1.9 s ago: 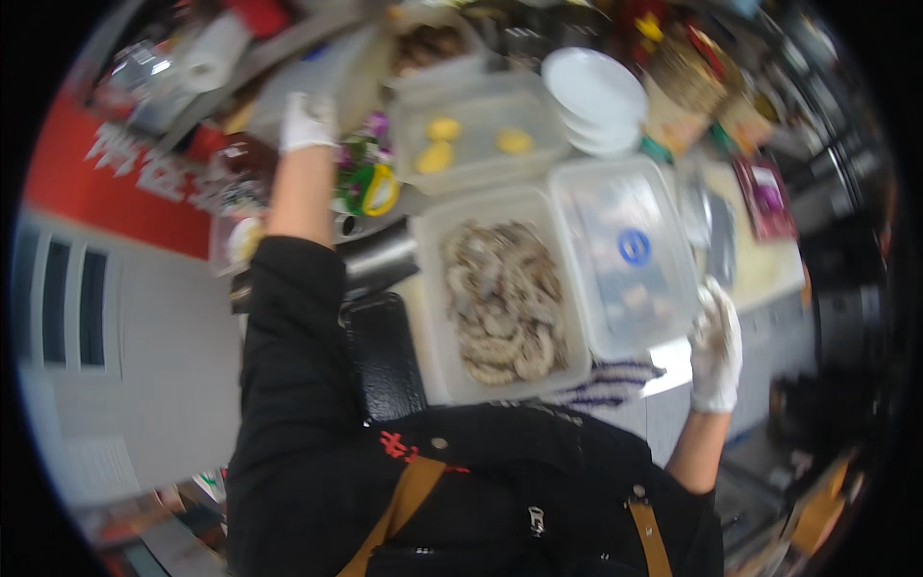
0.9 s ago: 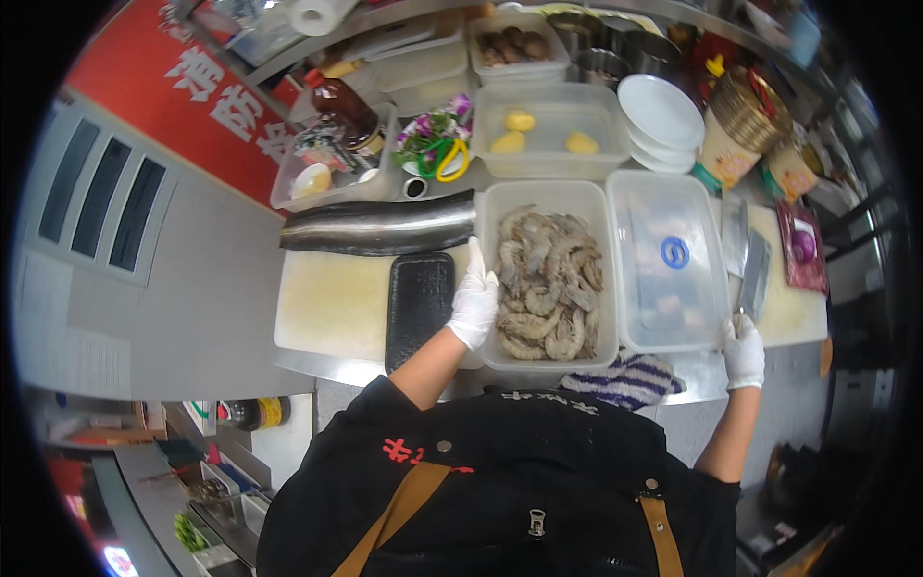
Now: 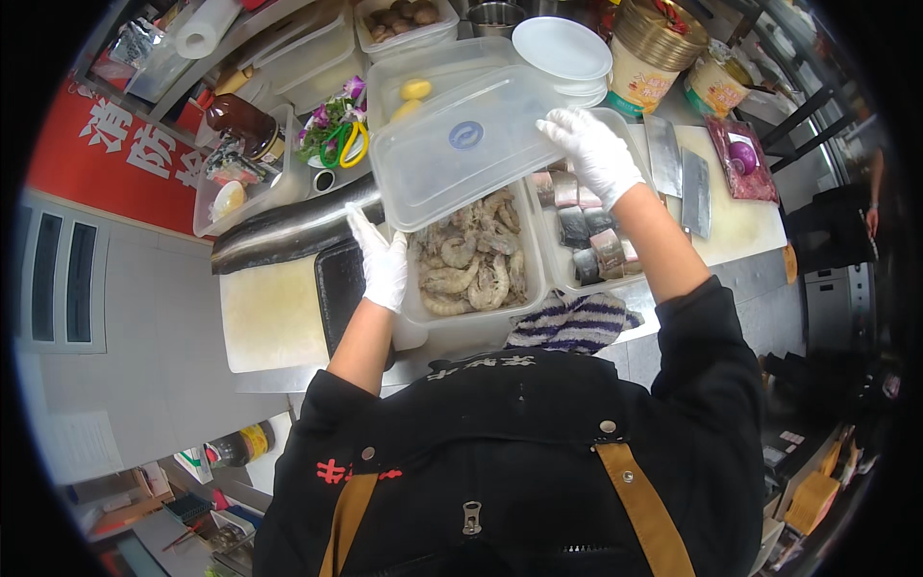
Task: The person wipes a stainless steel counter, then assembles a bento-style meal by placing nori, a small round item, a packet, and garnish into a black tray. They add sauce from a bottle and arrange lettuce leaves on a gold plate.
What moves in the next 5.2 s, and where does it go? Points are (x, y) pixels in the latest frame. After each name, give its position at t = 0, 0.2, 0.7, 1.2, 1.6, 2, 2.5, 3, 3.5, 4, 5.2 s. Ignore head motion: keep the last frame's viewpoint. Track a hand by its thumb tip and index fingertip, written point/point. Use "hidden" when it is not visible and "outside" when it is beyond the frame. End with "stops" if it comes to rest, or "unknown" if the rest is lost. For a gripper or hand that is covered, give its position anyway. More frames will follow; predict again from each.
clear plastic lid with blue logo: (464, 144) (469, 165) (497, 213) stops
clear tub of eel pieces: (588, 216) (588, 216) (600, 210) (661, 230) (698, 230) (595, 165) (498, 145) (491, 116) (501, 141) (485, 136) (485, 136)
clear tub of shrimp: (469, 252) (469, 252) (476, 247) (493, 245) (514, 252) stops
left hand: (399, 231)/(351, 202) (411, 222)/(365, 196) (420, 206)/(385, 178) (443, 205)/(403, 176) (471, 201)/(488, 168) (426, 199)/(443, 168) (430, 172)/(409, 133) (387, 147)/(390, 102) (397, 143)/(430, 139) (313, 259)/(318, 240) (341, 311)/(343, 304)
right hand: (563, 141)/(538, 122) (591, 172)/(568, 141) (638, 206)/(630, 200) (713, 265)/(706, 251) (740, 288)/(731, 270) (658, 213)/(647, 201) (642, 126)/(676, 111) (631, 129)/(629, 102) (649, 158)/(623, 157) (505, 112)/(497, 85) (319, 276)/(317, 266)

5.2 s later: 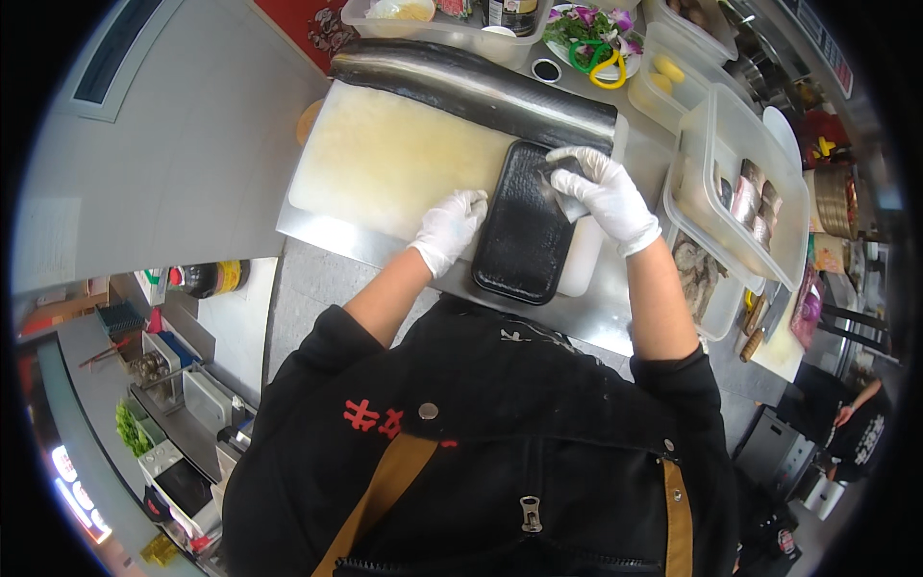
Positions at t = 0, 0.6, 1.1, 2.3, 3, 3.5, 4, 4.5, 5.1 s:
grey-skinned eel piece: (564, 173) (522, 196) (534, 205) (532, 192) stops
dark silver-skinned eel piece: (571, 203) (566, 214) (561, 223) (546, 224) stops
left hand: (482, 207)/(480, 198) (487, 209)/(494, 203) (508, 206)/(520, 184) (517, 180)/(531, 166) (514, 194)/(532, 161) (498, 181)/(510, 146) (493, 192)/(498, 155) (443, 161)/(444, 126) (395, 154)/(386, 121)
right hand: (551, 177)/(544, 162) (531, 222)/(528, 177) (566, 240)/(565, 206) (562, 229)/(565, 200) (577, 207)/(582, 184) (570, 209)/(575, 181) (513, 218)/(529, 175) (509, 216)/(521, 168) (513, 36)/(517, 36)

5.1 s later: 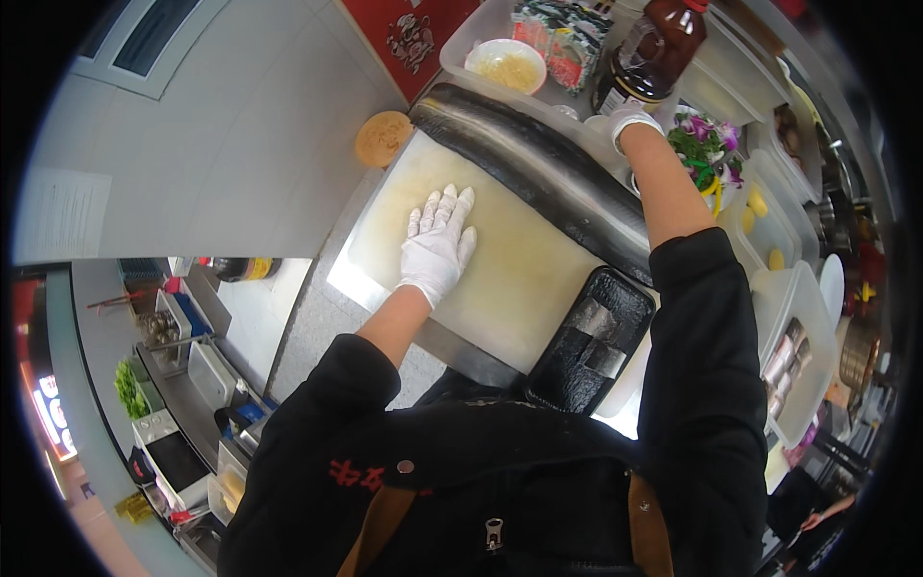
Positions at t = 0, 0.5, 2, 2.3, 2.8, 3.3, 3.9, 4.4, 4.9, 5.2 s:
small round foil cup: (565, 114) hidden (577, 108) (573, 187) (566, 332) (587, 383) (610, 389) (572, 375) stops
left hand: (469, 233)/(466, 193) (467, 230)/(464, 190) (489, 262)/(496, 221) (481, 247)/(494, 221) (570, 323)/(570, 328) (599, 386)/(605, 379) (618, 403)/(608, 396) (588, 383)/(574, 377) (583, 363)/(569, 359) (582, 368)/(570, 365)
right hand: (614, 121)/(616, 118) (621, 100)/(628, 101) (576, 99)/(592, 98) (581, 171)/(580, 165) (568, 339)/(565, 337) (599, 395)/(591, 393) (622, 402)/(613, 395) (591, 387)/(591, 389) (609, 382)/(609, 378) (587, 376)/(588, 373)

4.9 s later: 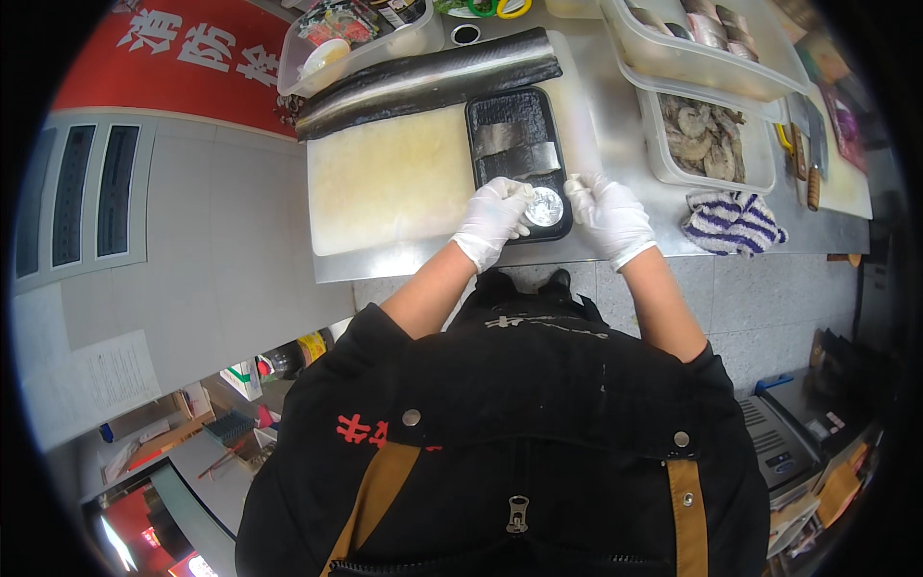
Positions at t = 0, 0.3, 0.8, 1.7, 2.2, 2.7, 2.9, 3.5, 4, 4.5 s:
left hand: (534, 186)/(527, 197) (539, 193)/(533, 201) (544, 194)/(538, 205) (547, 195)/(537, 207) (535, 185)/(524, 221) (545, 189)/(525, 203) (546, 190)/(527, 204) (546, 227)/(549, 212) (525, 214)/(535, 194) (538, 228)/(552, 215)
right hand: (570, 182)/(577, 184) (550, 196)/(555, 195) (557, 199)/(565, 191) (548, 191)/(564, 146) (563, 180)/(574, 145) (555, 190)/(568, 155) (555, 192)/(568, 155) (558, 211)/(548, 190) (600, 199)/(579, 177) (562, 225)/(556, 214)

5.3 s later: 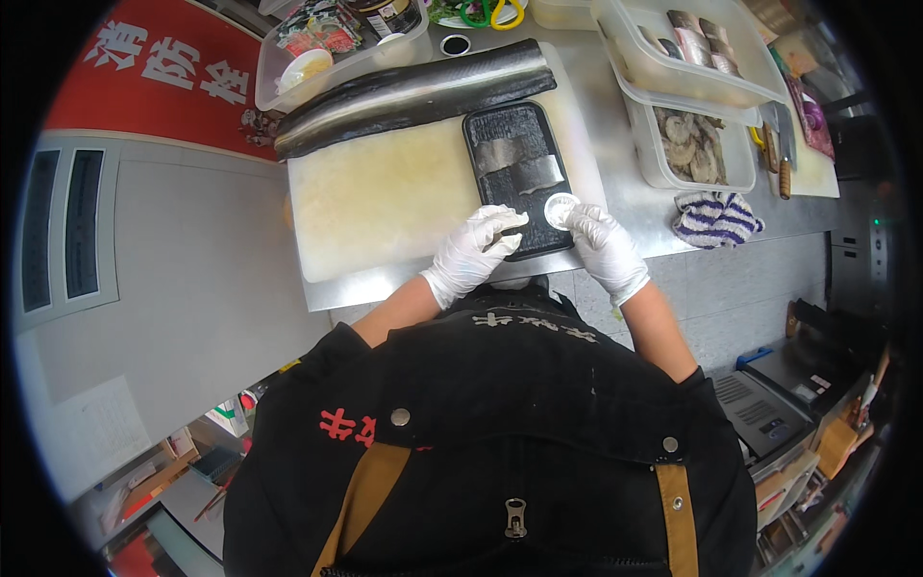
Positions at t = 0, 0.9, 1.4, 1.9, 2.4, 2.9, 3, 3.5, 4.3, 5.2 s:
red and green seaweed packet: hidden hidden (340, 27) (340, 27) (340, 27) (340, 27) (340, 27) (332, 32) (285, 17) (294, 193)
left hand: (515, 242)/(526, 220) (436, 200)/(442, 184) (396, 213)/(382, 181) (409, 219)/(395, 186) (408, 220)/(392, 185) (411, 220)/(395, 186) (412, 219)/(396, 185) (410, 218)/(394, 186) (411, 219)/(399, 188) (288, 181)/(331, 167)
right hand: (572, 230)/(561, 221) (540, 228)/(559, 189) (488, 95)/(487, 94) outside outside (313, 13)/(318, 8) (319, 15)/(323, 10) (321, 21)/(322, 19) outside (313, 196)/(317, 179)

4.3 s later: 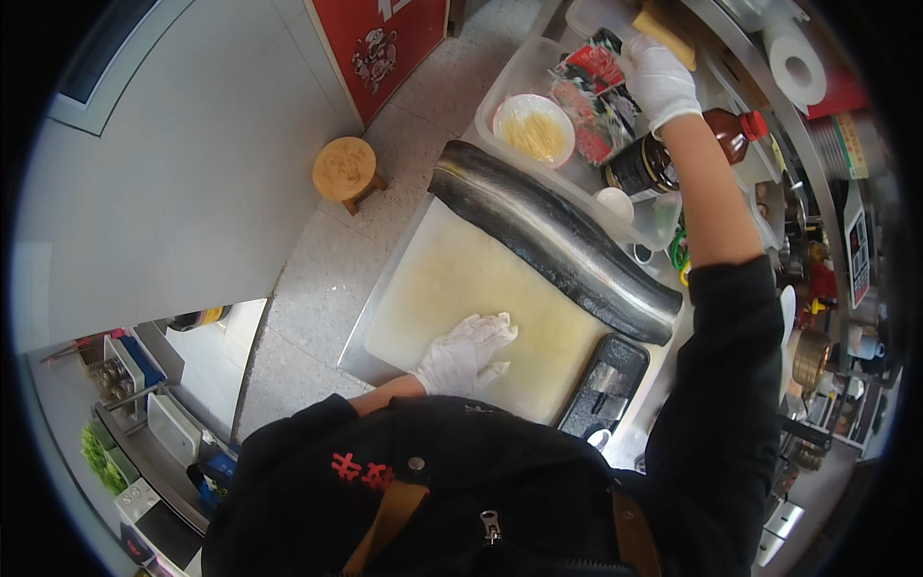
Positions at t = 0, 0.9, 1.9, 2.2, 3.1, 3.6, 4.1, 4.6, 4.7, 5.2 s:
red and green seaweed packet: (594, 66) (503, 354) (507, 402) (509, 388) (509, 388) (509, 388) (509, 388) (501, 364) stops
dark green nori sheets: hidden hidden hidden (580, 432) (565, 419) (563, 411) (577, 420) (577, 420) (577, 420) hidden
small clear plastic seaweed tray: hidden hidden (536, 415) (578, 433) (563, 418) (561, 411) (554, 449) (539, 407) (545, 405) (549, 413)
left hand: (503, 365)/(512, 327) (479, 297)/(520, 315) (468, 330)/(476, 339) (487, 322)/(494, 293) (578, 406)/(587, 394) (576, 393)/(586, 384) (577, 438)/(612, 400) (460, 367)/(525, 322) (464, 374)/(527, 322) (474, 373)/(529, 303)
right hand: (617, 61)/(620, 52) (533, 392)/(545, 375) (534, 418)/(528, 420) (590, 450)/(582, 448) (559, 439)/(556, 431) (558, 434)/(562, 424) (571, 465)/(573, 450) (546, 439)/(553, 413) (553, 438)/(563, 411) (554, 442)/(573, 411)

